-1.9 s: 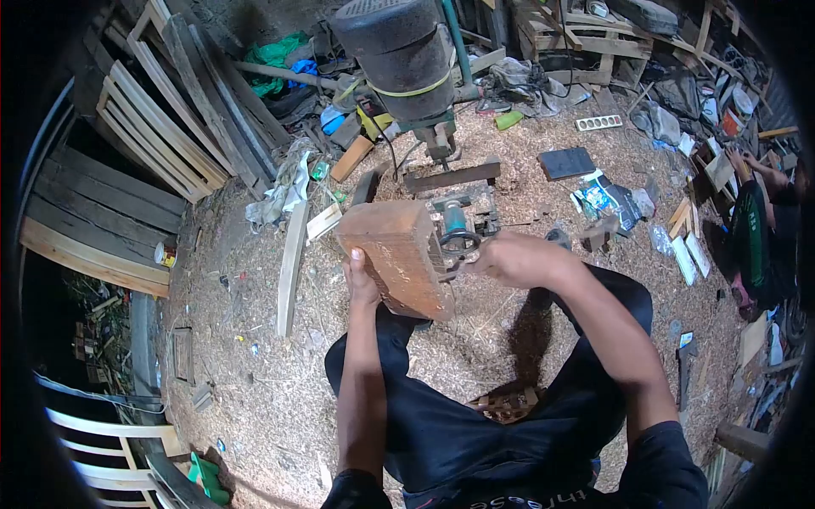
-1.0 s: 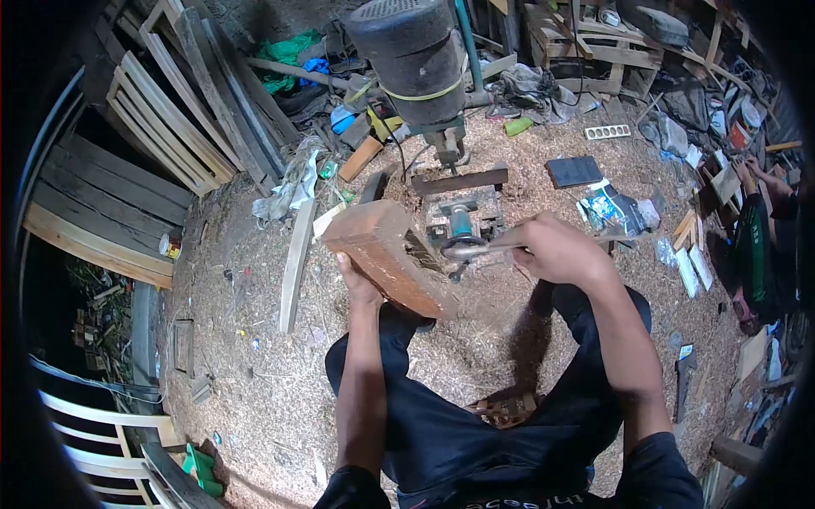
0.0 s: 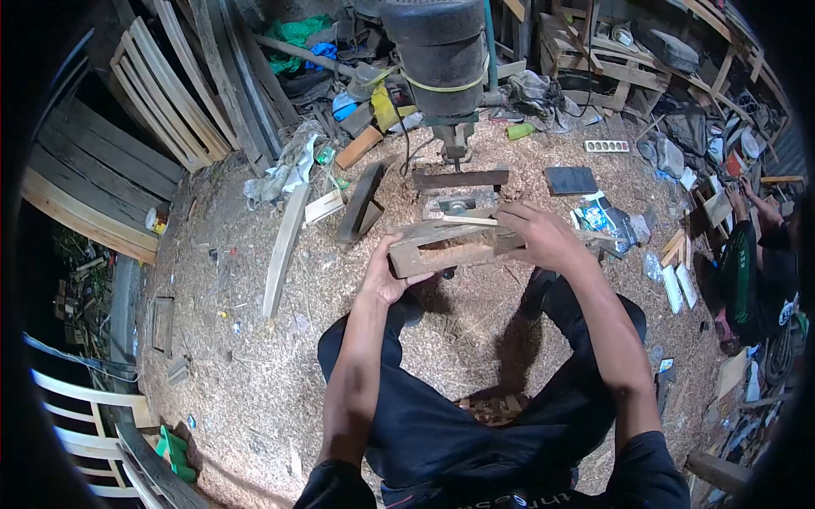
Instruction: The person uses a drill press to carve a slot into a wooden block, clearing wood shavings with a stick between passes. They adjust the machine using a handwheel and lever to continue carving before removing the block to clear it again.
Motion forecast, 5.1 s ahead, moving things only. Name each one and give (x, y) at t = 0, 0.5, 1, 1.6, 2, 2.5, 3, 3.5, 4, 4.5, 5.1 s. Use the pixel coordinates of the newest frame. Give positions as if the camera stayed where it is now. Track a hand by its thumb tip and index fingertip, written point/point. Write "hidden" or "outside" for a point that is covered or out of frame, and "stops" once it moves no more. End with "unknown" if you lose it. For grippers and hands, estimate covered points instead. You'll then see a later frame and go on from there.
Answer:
slotted wooden block: (452, 244) (452, 215) (468, 218) (406, 204) (433, 212) (432, 213) (433, 219) (444, 227) (446, 224) (448, 233) (445, 279)
thin wooden stick: (516, 225) (552, 219) (552, 234) (510, 247) (503, 249) (514, 259) (523, 244) (535, 236) (535, 213) (606, 205) hidden
left hand: (392, 229)/(412, 232) (421, 275)/(392, 214) (446, 258)/(417, 220) (374, 234)/(401, 228) (396, 239)/(422, 236) (394, 242)/(423, 236) (390, 236)/(414, 236) (401, 239)/(425, 239) (402, 240)/(423, 239) (400, 248)/(427, 251) (336, 262)/(349, 233)
right hand: (513, 252)/(502, 216) (545, 190)/(533, 203) (547, 206)/(536, 222) (499, 246)/(485, 223) (480, 239)/(469, 212) (480, 247)/(464, 231) (495, 249)/(479, 242) (508, 232)/(490, 225) (519, 215)/(504, 203) (579, 207)/(583, 188) (521, 331)/(581, 225)

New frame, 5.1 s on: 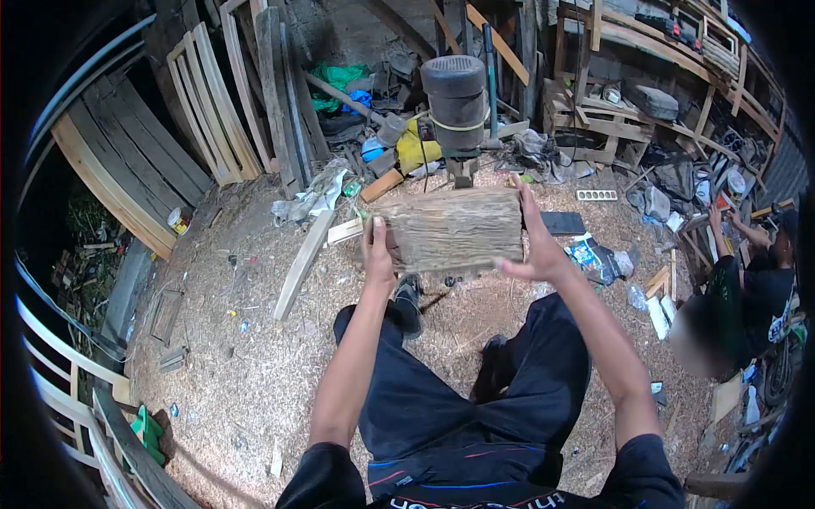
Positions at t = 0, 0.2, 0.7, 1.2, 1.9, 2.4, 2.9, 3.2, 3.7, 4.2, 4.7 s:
slotted wooden block: (448, 229) (457, 221) (456, 244) (449, 238) (450, 234) (459, 232) (466, 220) (462, 212) (461, 217) (459, 214) (472, 213)
left hand: (377, 219)/(385, 211) (392, 215)/(381, 187) (390, 219)/(414, 231) (403, 229)/(412, 236) (422, 246)/(415, 235) (429, 255)/(413, 223) (440, 242)/(415, 205) (440, 225)/(427, 208) (442, 230)/(434, 218) (440, 225)/(435, 216) (453, 226)/(442, 212)
right hand: (497, 260)/(525, 183) (505, 244)/(536, 182) (503, 240)/(511, 211) (492, 222)/(496, 215) (499, 212)/(501, 227) (508, 216)/(508, 214) (514, 210)/(519, 201) (503, 201)/(505, 200) (494, 210)/(497, 208) (487, 204)/(494, 202) (505, 205)/(508, 202)

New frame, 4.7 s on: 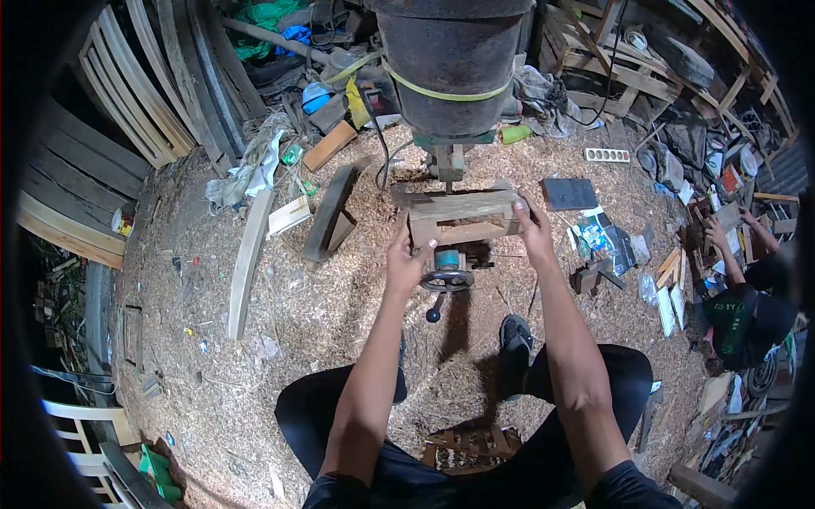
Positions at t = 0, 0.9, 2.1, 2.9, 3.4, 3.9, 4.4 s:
slotted wooden block: (465, 218) (512, 208) (462, 203) (452, 204) stops
left hand: (436, 242)/(417, 215) (480, 213)/(462, 200) (406, 213)/(411, 217) (406, 212)/(403, 222) (404, 288)/(423, 289) (423, 284)/(423, 284) (429, 280)/(429, 271)
right hand: (518, 205)/(520, 194) (558, 201)/(554, 202) (508, 199)/(513, 200) (494, 201)/(500, 202) (489, 229)/(498, 227) (464, 259)/(465, 265) (455, 264)/(463, 268)

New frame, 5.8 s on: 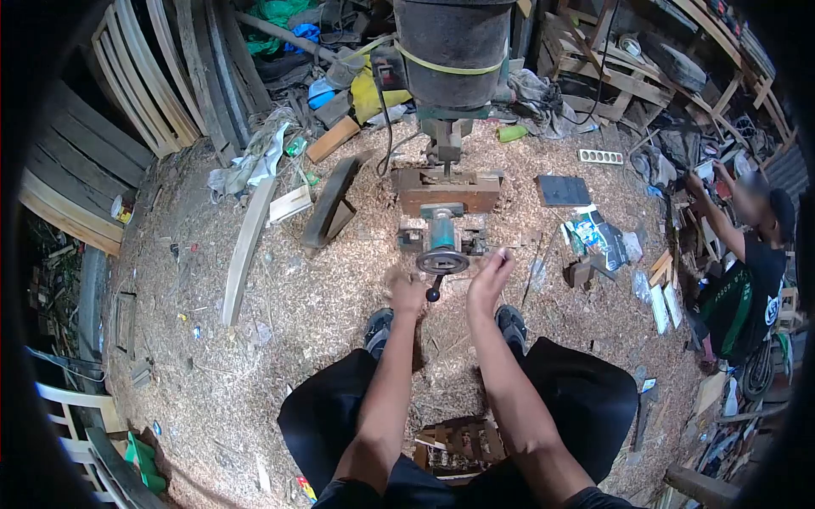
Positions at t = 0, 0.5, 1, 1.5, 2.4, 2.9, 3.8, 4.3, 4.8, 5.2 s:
left hand: (412, 260)/(398, 253) (414, 256)/(404, 256) (420, 245)/(406, 235) (416, 249)/(419, 235) (418, 225)/(402, 218) (415, 225)/(413, 212) (416, 226)/(417, 215) (432, 226)/(432, 245) (434, 229)/(432, 245) (427, 244)/(430, 253)
right hand: (504, 253)/(493, 246) (505, 259)/(492, 253) (498, 251)/(484, 244) (454, 240)/(452, 241) (475, 228)/(463, 212) (464, 226)/(462, 214) (499, 239)/(482, 233) (458, 247)/(454, 260) (469, 240)/(460, 255) (458, 245)/(451, 257)

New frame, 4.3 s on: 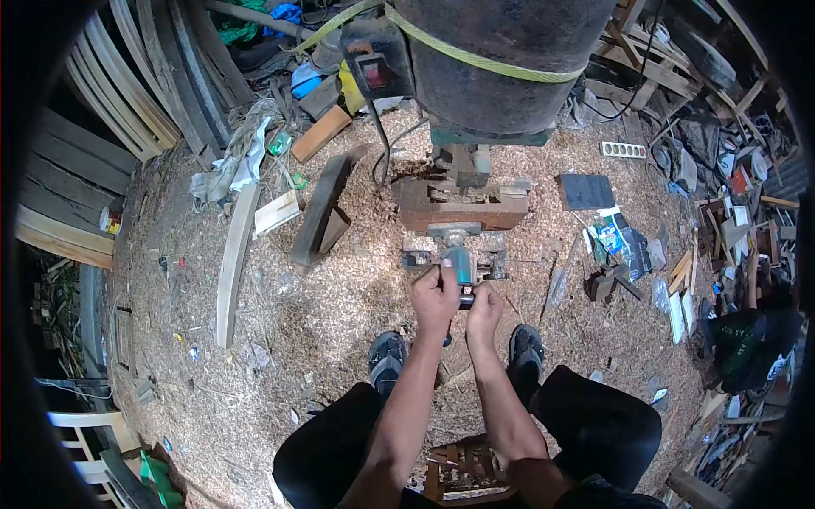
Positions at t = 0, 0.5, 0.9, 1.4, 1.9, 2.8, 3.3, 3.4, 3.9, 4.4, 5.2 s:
short lever with black ball knob: (446, 340) (446, 340) (446, 340) (446, 340) (446, 340) (446, 340) (446, 340) (446, 340) (446, 340) (450, 338) (483, 330)
left hand: (446, 264)/(446, 287) (449, 270)/(446, 285) (438, 281)/(442, 291) (465, 276)/(456, 286) (432, 286)/(438, 299) (430, 289)/(427, 301) (440, 282)/(441, 285) (453, 281)/(456, 284) (441, 279)/(442, 291) (409, 314)/(439, 301) (421, 322)/(440, 309)
right hand: (476, 284)/(472, 300) (491, 278)/(479, 293) (477, 281)/(467, 292) (502, 274)/(476, 294) (468, 275)/(466, 292) (480, 281)/(474, 294) (509, 277)/(478, 289) (499, 275)/(475, 289) (484, 278)/(471, 295) (434, 337)/(492, 302) (464, 333)/(488, 294)

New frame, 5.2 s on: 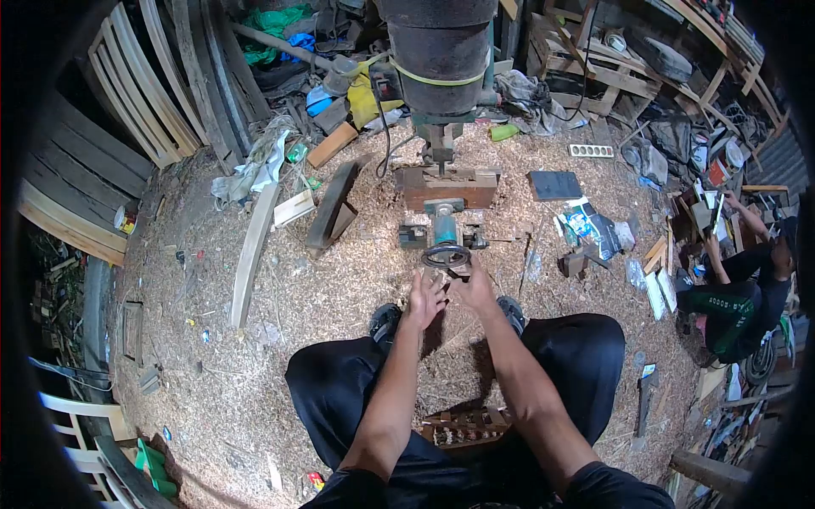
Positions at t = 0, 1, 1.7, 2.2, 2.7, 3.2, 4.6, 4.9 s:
long teal drill press lever: (492, 45) (492, 45) (492, 45) (492, 45) (492, 45) (492, 45) (517, 36) (521, 80)
left hand: (413, 270)/(428, 267) (403, 271)/(431, 275) (406, 230)/(404, 220) (376, 95)/(359, 79) (374, 82)/(363, 75) outside (458, 27)/outside (451, 65)/outside
right hand: (447, 280)/(465, 251) (437, 284)/(442, 272) (457, 241)/(463, 230) (463, 105)/(474, 91) (479, 84)/(485, 75) outside outside (535, 18)/(521, 31)

